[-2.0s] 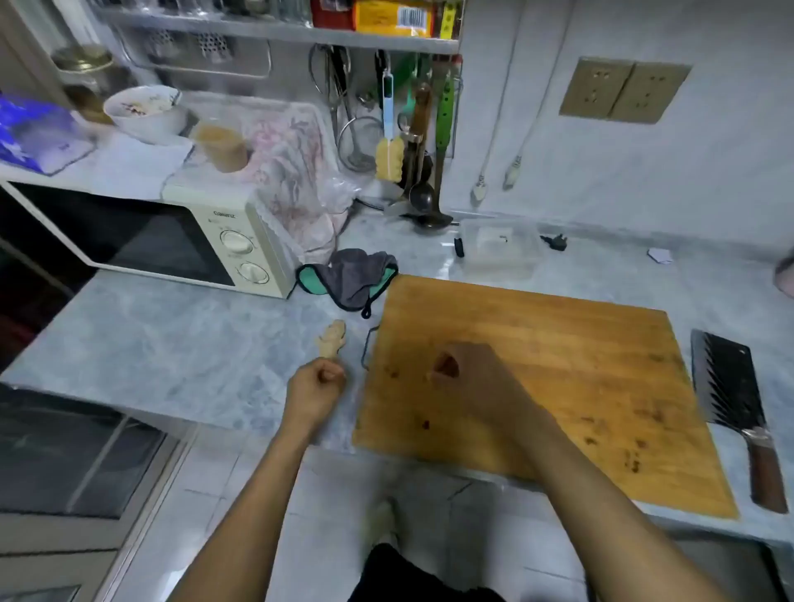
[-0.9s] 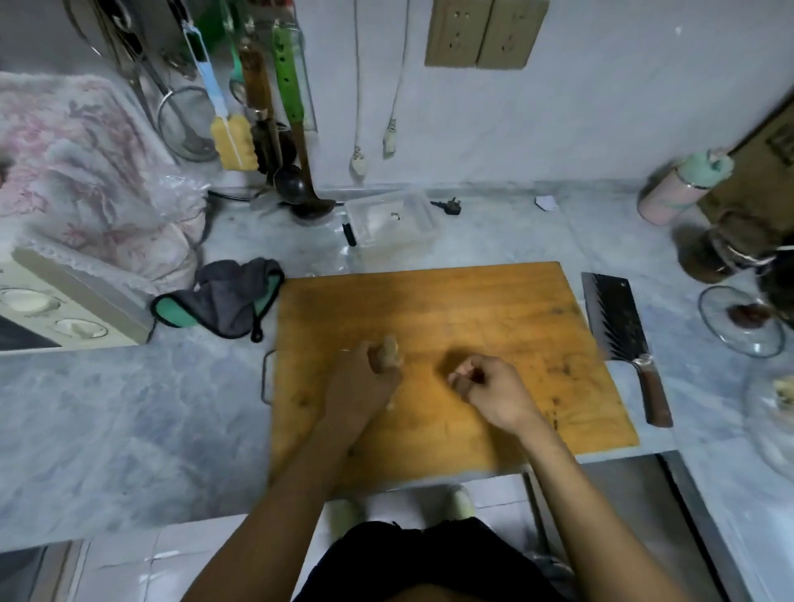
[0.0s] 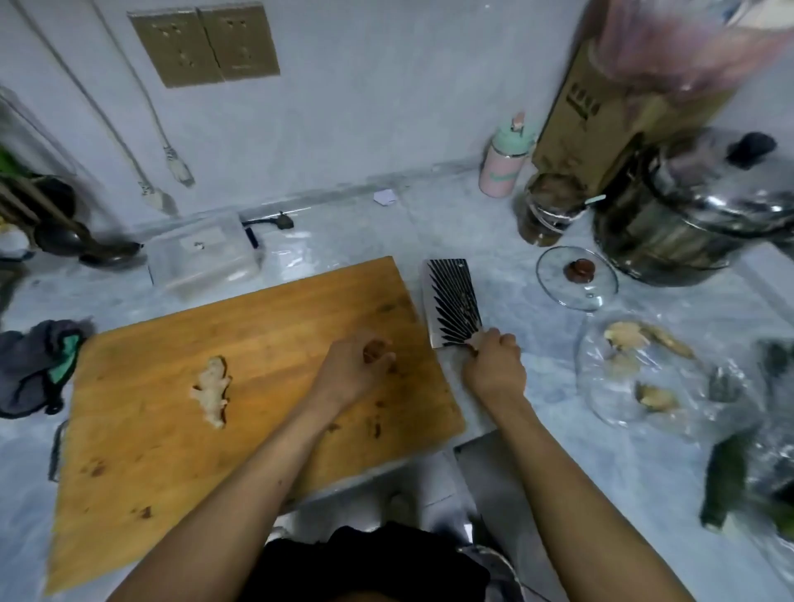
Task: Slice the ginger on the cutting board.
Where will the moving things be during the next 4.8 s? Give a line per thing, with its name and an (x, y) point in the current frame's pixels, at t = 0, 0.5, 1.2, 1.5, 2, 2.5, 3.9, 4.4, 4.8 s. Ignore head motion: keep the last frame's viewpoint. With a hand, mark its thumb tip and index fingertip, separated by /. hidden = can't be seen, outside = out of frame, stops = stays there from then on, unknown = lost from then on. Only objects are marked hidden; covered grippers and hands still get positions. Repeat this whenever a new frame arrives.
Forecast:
black patterned cleaver with wooden handle: (455, 313) (446, 300) (256, 343) (254, 341) (231, 350) (215, 362) (199, 375) (201, 375) (194, 372)
left hand: (391, 352)/(390, 343) (332, 367)/(343, 368) (198, 400)/(191, 381) (219, 392)/(196, 392) (221, 392)/(208, 387) (231, 398)/(224, 391) (239, 399)/(230, 393) stops
right hand: (476, 357)/(487, 341) (456, 345)/(462, 355) (284, 377)/(292, 362) (280, 375)/(291, 363) (267, 358)/(296, 390) (257, 365)/(294, 398) (247, 375)/(285, 399) (247, 374)/(282, 394) (242, 371)/(277, 394)

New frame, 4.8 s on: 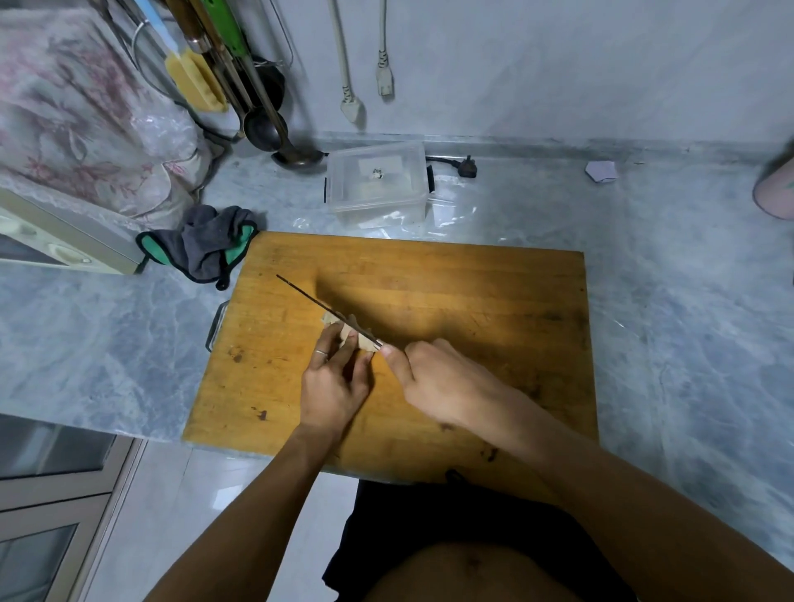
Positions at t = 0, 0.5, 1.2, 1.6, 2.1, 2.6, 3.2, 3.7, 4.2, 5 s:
knobby ginger root: (351, 334) (347, 330) (344, 330) (347, 331) (352, 342) (356, 349) (371, 356) (371, 356) (371, 356) (347, 350)
black patterned cleaver with wooden handle: (335, 315) (327, 305) (333, 309) (341, 314) (343, 327) (388, 326) (451, 302) (543, 305) (520, 299) (391, 310)
long thin ginger slice: hidden hidden hidden hidden hidden hidden (394, 325) (484, 342) (515, 346) (515, 346)
left hand: (366, 356)/(355, 342) (366, 355)/(356, 340) (365, 354)/(356, 339) (366, 355)/(357, 336) (365, 357)/(357, 343) (360, 350)/(354, 336) (374, 315)/(391, 303) (472, 337)/(473, 340) (426, 335)/(439, 337) (353, 335)/(340, 336)
right hand: (383, 342)/(407, 379) (373, 331)/(397, 374) (379, 331)/(409, 374) (388, 337)/(415, 386) (388, 352)/(405, 381) (426, 341)/(448, 399) (494, 321)/(501, 377) (582, 336)/(585, 393) (563, 339)/(566, 399) (433, 335)/(460, 384)

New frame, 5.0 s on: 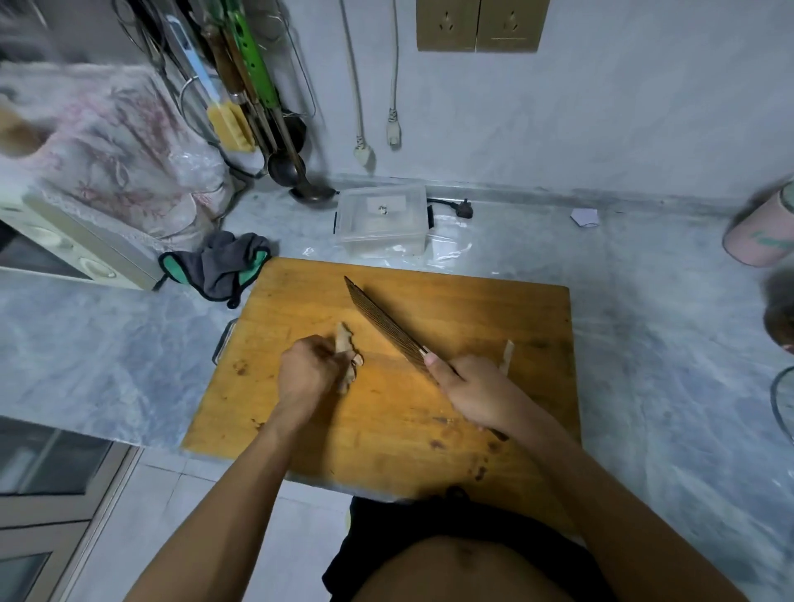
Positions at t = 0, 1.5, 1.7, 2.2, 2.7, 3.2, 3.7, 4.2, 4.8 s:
black patterned cleaver with wooden handle: (388, 325) (351, 341) (349, 340) (341, 330) (333, 326) (339, 343) (382, 353) (364, 348) (351, 349)
left hand: (352, 352)/(340, 353) (352, 371)/(337, 344) (354, 371)/(334, 344) (356, 372)/(336, 346) (357, 372)/(337, 345) (353, 378)/(333, 349) (349, 381)/(331, 352) (351, 370)/(338, 349) (346, 371)/(338, 351)
right hand: (425, 349)/(449, 398) (392, 364)/(425, 412) (391, 361)/(424, 410) (383, 348)/(414, 397) (376, 347)/(403, 391) (382, 369)/(398, 403) (419, 374)/(430, 431) (403, 369)/(424, 426) (391, 369)/(415, 428)

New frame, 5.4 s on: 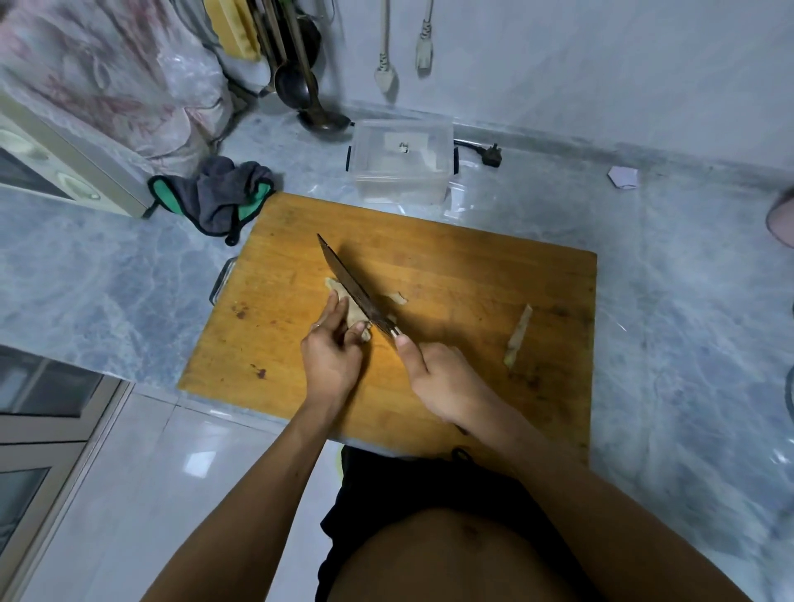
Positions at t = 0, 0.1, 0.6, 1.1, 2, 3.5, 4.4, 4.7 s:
knobby ginger root: (351, 310) (351, 310) (352, 310) (354, 310) (340, 302) (374, 328) (351, 319) (344, 322)
black patterned cleaver with wooden handle: (360, 293) (373, 297) (384, 291) (393, 299) (390, 300) (468, 342) (399, 328) (373, 317)
left hand: (357, 324)/(346, 300) (353, 325)/(344, 303) (366, 331)/(339, 300) (363, 327)/(350, 297) (350, 321)/(332, 305) (372, 353)/(363, 333) (350, 332)/(342, 320) (333, 337)/(332, 324)
right hand: (398, 327)/(409, 377) (411, 320)/(421, 376) (428, 331)/(442, 378) (435, 330)/(449, 379) (423, 328)/(418, 380) (493, 385)/(477, 443) (424, 366)/(421, 418) (400, 359)/(406, 408)

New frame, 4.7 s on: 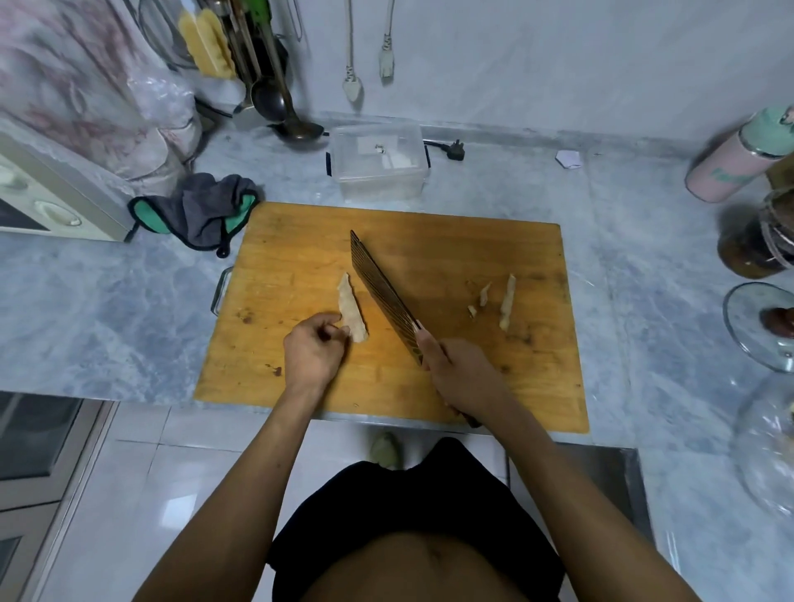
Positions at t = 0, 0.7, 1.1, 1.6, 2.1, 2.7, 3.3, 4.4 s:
knobby ginger root: (351, 310) (353, 308) (366, 302) (367, 302) (367, 303) (367, 300) (364, 301) (395, 311)
black patterned cleaver with wooden handle: (386, 295) (388, 299) (389, 298) (383, 287) (376, 281) (371, 275) (364, 277) (461, 296)
left hand: (344, 325)/(340, 314) (353, 314)/(347, 314) (365, 303)/(359, 302) (372, 303)/(361, 301) (370, 308)/(362, 304) (363, 308)/(359, 306) (367, 309)/(362, 302) (395, 308)/(387, 303)
right hand: (417, 327)/(426, 374) (419, 322)/(427, 373) (420, 324)/(427, 376) (413, 321)/(418, 373) (406, 322)/(416, 373) (396, 316)/(407, 365) (392, 321)/(388, 359) (479, 329)/(466, 380)

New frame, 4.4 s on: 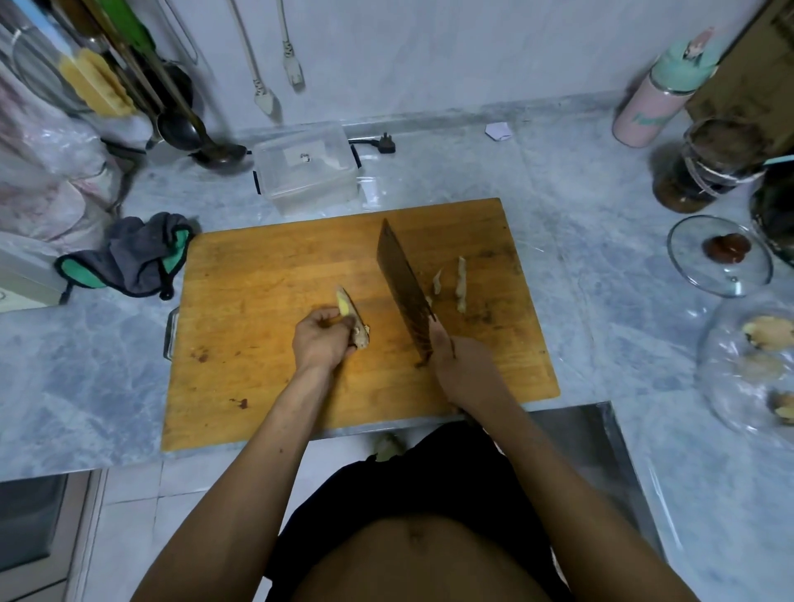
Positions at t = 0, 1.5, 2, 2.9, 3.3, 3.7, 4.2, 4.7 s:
knobby ginger root: (351, 318) (334, 323) (333, 322) (335, 320) (334, 321) (329, 326) (344, 313) (342, 307)
black patterned cleaver with wooden handle: (407, 290) (331, 293) (338, 301) (346, 301) (336, 295) (366, 301) (374, 302) (374, 292)
left hand: (350, 314)/(341, 311) (333, 316)/(321, 318) (330, 321)/(317, 306) (329, 323)/(328, 313) (329, 324)/(332, 313) (320, 334)/(309, 318) (329, 318)/(319, 309) (350, 300)/(332, 304)
right hand: (430, 320)/(429, 372) (371, 326)/(390, 373) (375, 334)/(393, 381) (383, 320)/(402, 370) (373, 333)/(390, 377) (402, 326)/(411, 376) (405, 333)/(410, 381) (405, 320)/(415, 369)

